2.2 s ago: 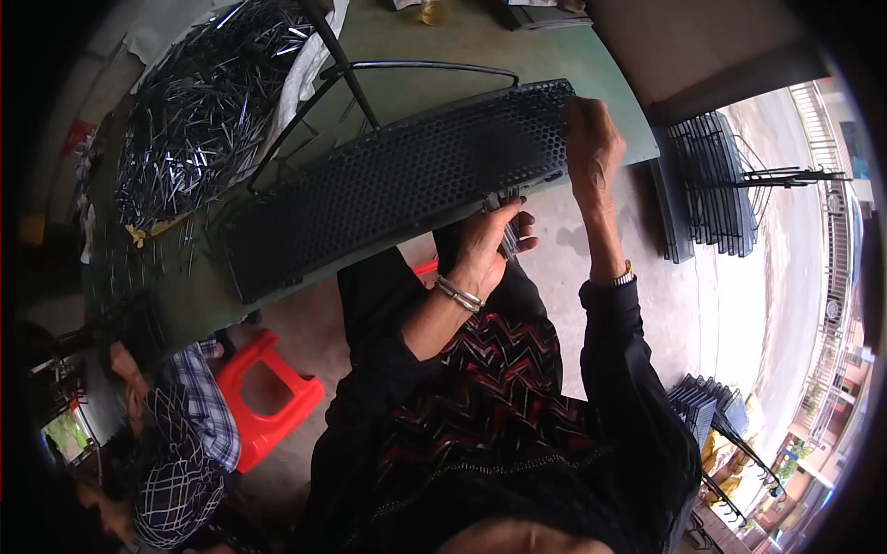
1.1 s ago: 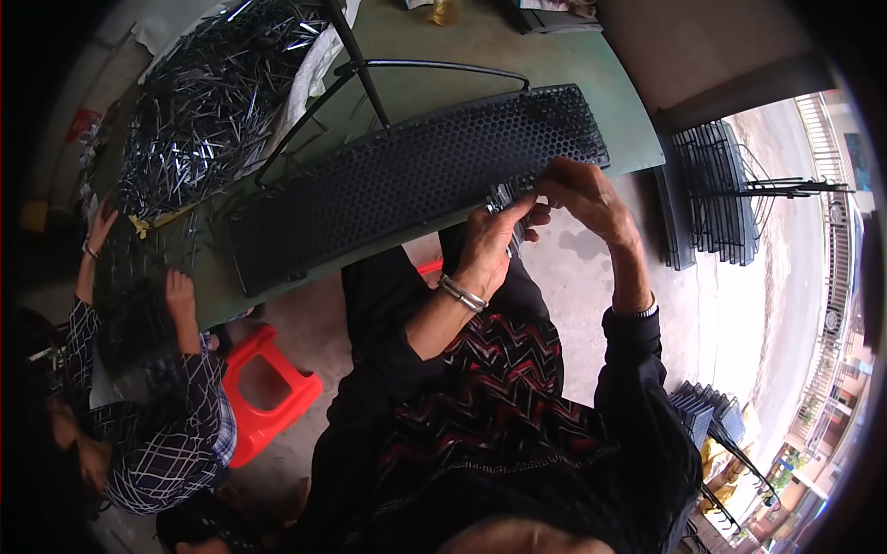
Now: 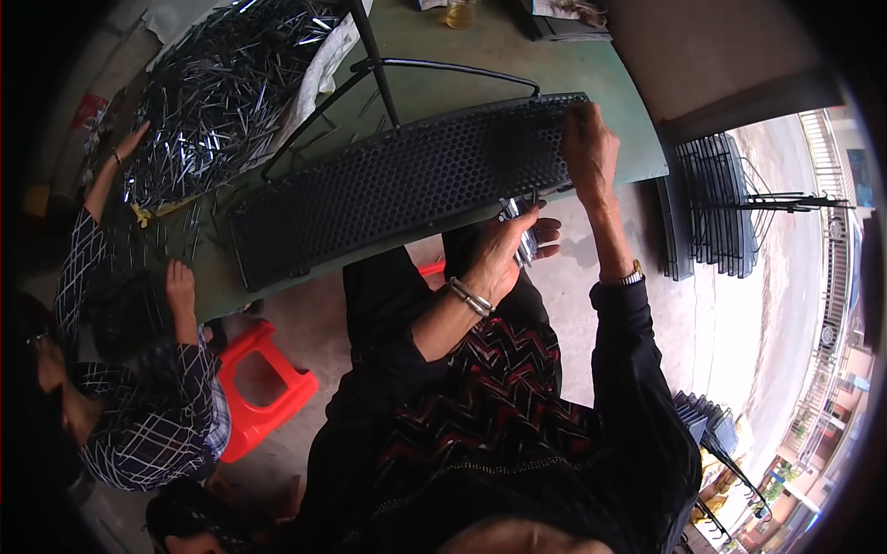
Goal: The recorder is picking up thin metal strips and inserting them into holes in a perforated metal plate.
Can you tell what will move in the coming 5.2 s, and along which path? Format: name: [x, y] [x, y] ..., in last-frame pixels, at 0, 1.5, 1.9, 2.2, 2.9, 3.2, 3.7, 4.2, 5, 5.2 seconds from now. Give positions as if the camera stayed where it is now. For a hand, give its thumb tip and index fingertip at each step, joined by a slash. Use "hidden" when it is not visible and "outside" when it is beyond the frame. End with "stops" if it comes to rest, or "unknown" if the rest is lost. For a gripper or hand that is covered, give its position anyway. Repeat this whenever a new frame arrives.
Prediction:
bundle of thin metal strips: [520, 229] [516, 224] [513, 222] [510, 218] [505, 209] [513, 225] [516, 228] [514, 230] [508, 217] [512, 219]
right hand: [570, 110]/[575, 106] [551, 118]/[557, 108] [544, 192]/[538, 188] [543, 187]/[537, 189] [565, 163]/[559, 167] [576, 112]/[573, 108] [558, 109]/[555, 106] [549, 109]/[547, 106] [546, 173]/[545, 167] [573, 165]/[571, 165]

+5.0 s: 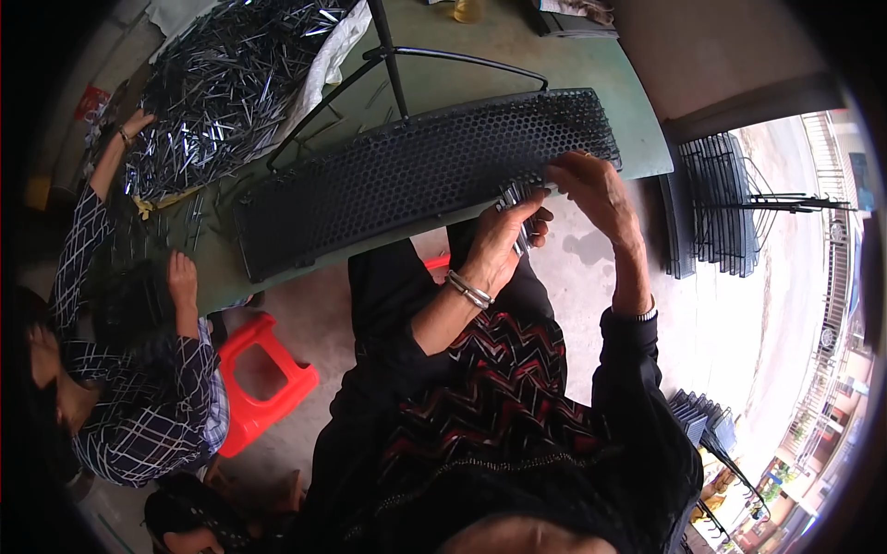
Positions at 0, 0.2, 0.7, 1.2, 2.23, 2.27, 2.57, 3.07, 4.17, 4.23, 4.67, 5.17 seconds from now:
bundle of thin metal strips: [517, 211] [520, 212] [520, 215] [523, 210] [520, 198] [519, 197] [515, 192] [523, 203] [520, 211] stops
left hand: [537, 194]/[543, 196] [543, 195]/[549, 194] [539, 197]/[543, 203] [546, 192]/[549, 194] [543, 177]/[553, 182] [540, 174]/[550, 178] [540, 178]/[544, 182] [550, 194]/[554, 191] [544, 193]/[550, 191] [547, 196]/[552, 194] [545, 200]/[549, 202] [546, 199]/[547, 201]
right hand: [556, 167]/[555, 161] [583, 160]/[580, 160] [580, 117]/[580, 112] [566, 117]/[568, 111] [566, 193]/[568, 175] [563, 198]/[562, 178] [545, 216]/[544, 194] [561, 182]/[559, 192] [600, 150]/[596, 149] [605, 139]/[602, 137] [597, 121]/[596, 122] [581, 120]/[583, 115]

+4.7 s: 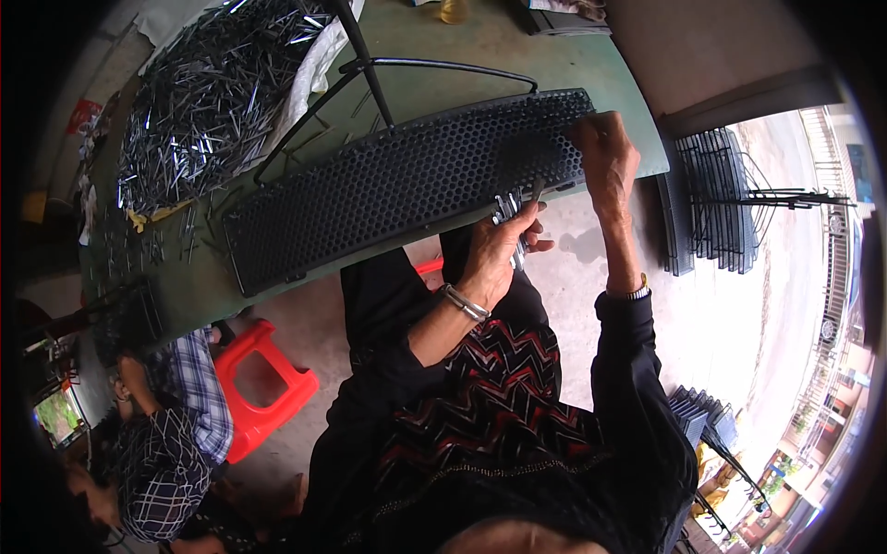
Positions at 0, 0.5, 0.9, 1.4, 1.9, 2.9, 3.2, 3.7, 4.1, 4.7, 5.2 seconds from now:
right hand: [589, 122]/[588, 123] [572, 121]/[574, 116] [572, 133]/[576, 124] [550, 189]/[546, 189] [586, 124]/[584, 118] [538, 192]/[536, 193] [549, 180]/[547, 181] [572, 120]/[570, 117] [554, 120]/[555, 107] [549, 181]/[546, 192] [560, 177]/[548, 177]

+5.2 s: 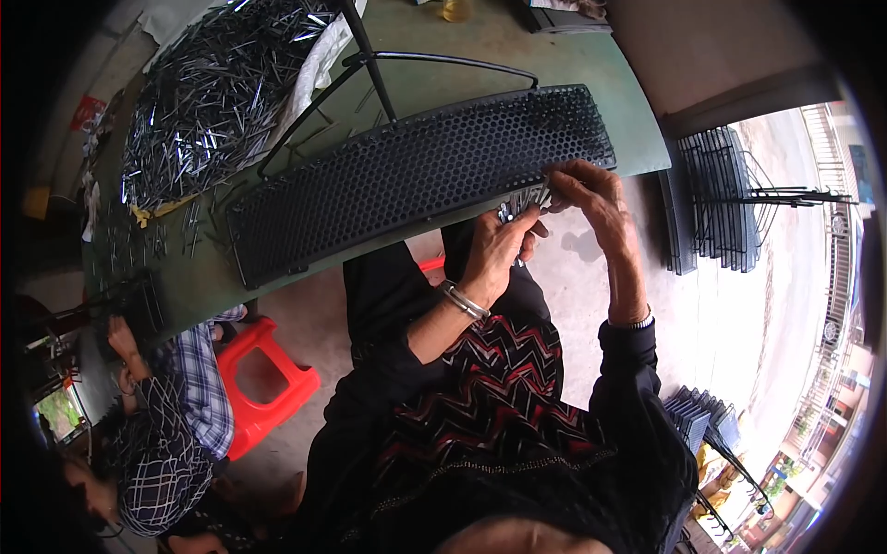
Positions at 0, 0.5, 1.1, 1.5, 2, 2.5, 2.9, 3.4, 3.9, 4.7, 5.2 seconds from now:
bundle of thin metal strips: [520, 212] [514, 222] [513, 223] [513, 221] [499, 216] [491, 217] [485, 212] [501, 228] [497, 230] [492, 215] [495, 212]
left hand: [537, 206]/[541, 210] [525, 198]/[535, 199] [524, 197]/[534, 199] [527, 198]/[530, 204] [516, 197]/[522, 198] [512, 202]/[521, 202] [506, 197]/[515, 200] [514, 210]/[527, 209] [509, 211]/[525, 216] [504, 198]/[515, 212] [511, 197]/[520, 197]
right hand: [559, 171]/[548, 172] [567, 111]/[562, 106] [550, 113]/[549, 109] [539, 113]/[537, 106] [530, 156]/[530, 153] [525, 189]/[526, 191] [539, 176]/[537, 176] [555, 110]/[555, 111] [545, 105]/[548, 102] [525, 108]/[530, 95] [527, 181]/[527, 188]

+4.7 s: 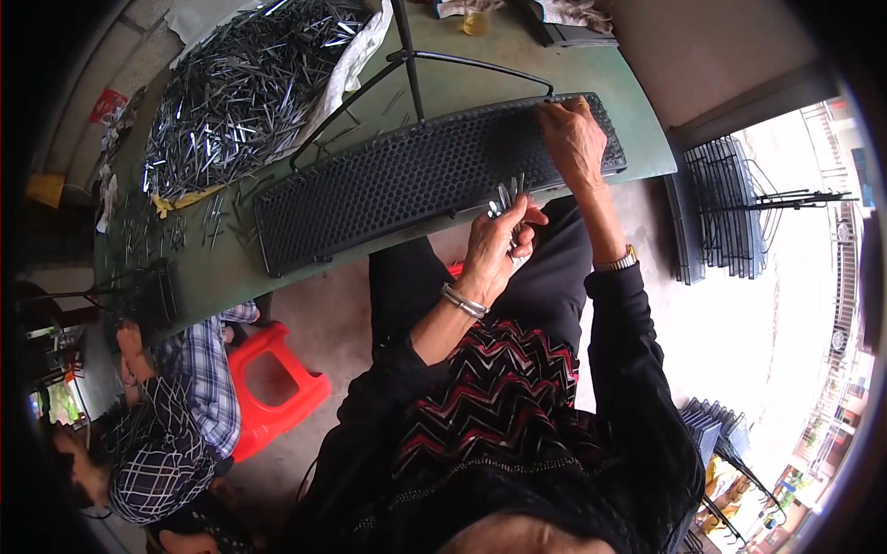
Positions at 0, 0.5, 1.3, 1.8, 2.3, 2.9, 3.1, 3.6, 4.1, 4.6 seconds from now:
right hand: [537, 114]/[542, 102] [542, 178]/[542, 185] [575, 123]/[571, 119] [572, 122]/[566, 118] [547, 123]/[548, 117] [551, 138]/[558, 126] [544, 181]/[544, 182] [592, 136]/[588, 134] [582, 124]/[580, 120] [566, 127]/[565, 124]

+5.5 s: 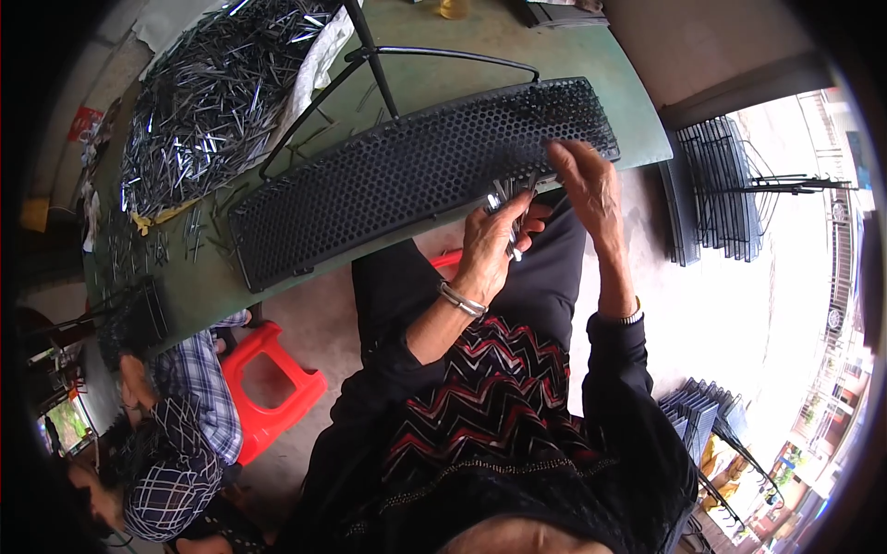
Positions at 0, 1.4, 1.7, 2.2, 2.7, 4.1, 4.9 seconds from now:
right hand: [551, 155]/[551, 148] [609, 120]/[606, 117] [609, 121]/[604, 116] [602, 123]/[596, 119] [587, 124]/[592, 120] [569, 181]/[567, 179] [604, 134]/[602, 130]

